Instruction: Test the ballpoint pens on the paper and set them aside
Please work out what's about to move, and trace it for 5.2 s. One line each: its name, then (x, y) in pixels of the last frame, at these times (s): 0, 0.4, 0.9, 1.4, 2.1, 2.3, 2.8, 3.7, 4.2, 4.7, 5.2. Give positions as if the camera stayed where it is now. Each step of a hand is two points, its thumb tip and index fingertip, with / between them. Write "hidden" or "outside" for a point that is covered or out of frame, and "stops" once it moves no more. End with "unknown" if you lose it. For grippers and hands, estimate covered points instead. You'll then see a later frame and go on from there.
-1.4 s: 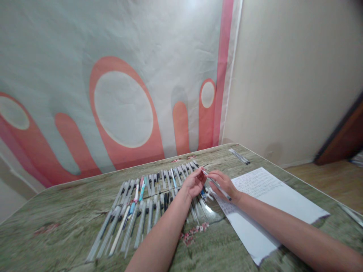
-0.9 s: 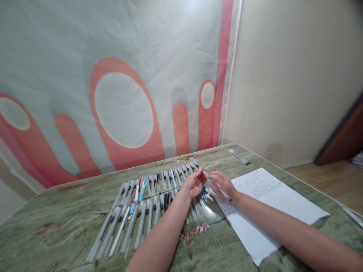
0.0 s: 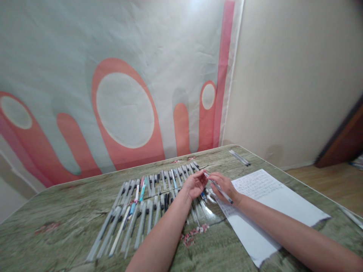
translucent grey pen: (220, 189) (219, 189) (219, 189) (221, 191) (219, 189) (219, 189) (219, 189) (219, 189) (217, 180) (218, 177) (216, 186)
left hand: (202, 172)/(204, 171) (202, 171)/(204, 171) (202, 171)/(204, 171) (204, 173)/(204, 172) (202, 171)/(205, 171) (202, 171)/(205, 171) (203, 171)/(204, 171) (203, 172)/(205, 171) (196, 167)/(199, 168) (205, 172)/(202, 169) (198, 168)/(198, 167)

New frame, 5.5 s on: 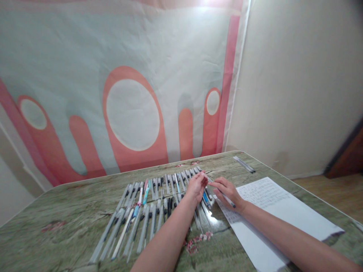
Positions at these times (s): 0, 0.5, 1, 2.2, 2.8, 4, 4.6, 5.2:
translucent grey pen: (221, 192) (222, 192) (221, 191) (223, 165) (235, 163) (237, 166) stops
left hand: (204, 173)/(205, 172) (208, 175)/(207, 175) (211, 175)/(207, 173) (251, 230)/(234, 210) (253, 237)/(235, 212) (199, 191)/(198, 189) stops
right hand: (216, 191)/(209, 184) (216, 188)/(211, 185) (216, 188)/(211, 183) (225, 171)/(222, 173) (238, 167)/(240, 167) (206, 190)/(207, 189) (211, 189)/(209, 187) (206, 196)/(210, 198)

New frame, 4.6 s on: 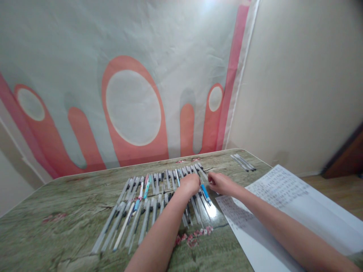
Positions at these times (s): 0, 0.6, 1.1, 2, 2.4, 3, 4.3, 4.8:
blue ballpoint pen: (205, 193) (205, 191) (199, 176) (197, 171) (203, 173) (203, 173) (198, 167) (198, 167)
thin pen refill: hidden hidden (208, 171) (210, 170) (214, 158) (209, 165) (200, 163) (200, 163)
translucent pen with black grip: (202, 174) (203, 173) (205, 175) (211, 180) (212, 186) (212, 186) (212, 186) (205, 181)
left hand: (200, 188)/(201, 186) (199, 186)/(200, 185) (199, 168)/(197, 173) (200, 171)/(198, 174) (205, 177)/(204, 178) (205, 177)/(205, 178) (201, 171)/(200, 173) (200, 171)/(198, 174)
right hand: (212, 186)/(210, 183) (207, 192)/(211, 194) (203, 183)/(204, 183) (211, 179)/(212, 183) (211, 166)/(210, 164) (209, 168)/(207, 170) (206, 175)/(207, 174) (209, 185)/(207, 183)

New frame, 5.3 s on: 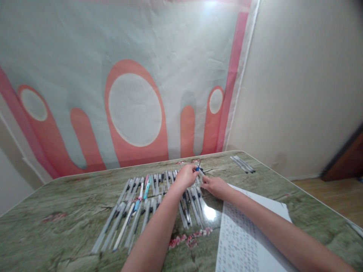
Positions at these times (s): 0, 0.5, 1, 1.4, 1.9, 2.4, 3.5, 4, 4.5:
blue ballpoint pen: (197, 169) (197, 171) (202, 176) (201, 176) (203, 175) (203, 175) (205, 174) (204, 171) (202, 169)
thin pen refill: (199, 165) (201, 166) (207, 170) (208, 170) (208, 169) (211, 169) hidden hidden hidden
left hand: (199, 173)/(198, 174) (199, 176)/(198, 176) (203, 180)/(203, 178) (204, 180)/(204, 178) (204, 179)/(204, 178) (204, 180)/(204, 179) (207, 177)/(207, 177) (206, 174)/(207, 176) (203, 172)/(206, 169)
right hand: (206, 187)/(205, 188) (208, 175)/(207, 175) (216, 162)/(214, 162) (215, 163)/(213, 165) (214, 164)/(212, 166) (226, 155)/(218, 156) (213, 164)/(209, 166) (213, 165)/(209, 168) (210, 169)/(207, 166)

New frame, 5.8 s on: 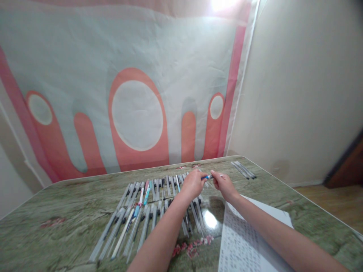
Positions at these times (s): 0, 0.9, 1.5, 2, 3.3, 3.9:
right hand: (213, 172)/(216, 182) (211, 173)/(212, 178) (211, 173)/(209, 171) (212, 172)/(214, 180) (209, 176)/(205, 173) (211, 173)/(206, 172)

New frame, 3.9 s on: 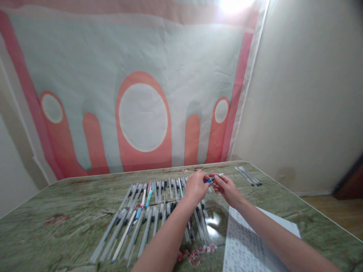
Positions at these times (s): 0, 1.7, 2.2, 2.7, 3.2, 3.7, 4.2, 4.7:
blue ballpoint pen: (209, 181) (254, 171) (238, 169) (214, 175) (245, 167) (263, 183) (252, 198) (252, 205)
sheet of paper with handwriting: (261, 243) (261, 243) (261, 243) (261, 243) (267, 242) (263, 235) (258, 229) (256, 225)
left hand: (210, 183)/(209, 181) (246, 163)/(253, 163) (233, 162)/(239, 162) (208, 172)/(218, 172) outside/(268, 256) (246, 251)/(244, 219) (234, 236)/(229, 212) (237, 246)/(232, 242)

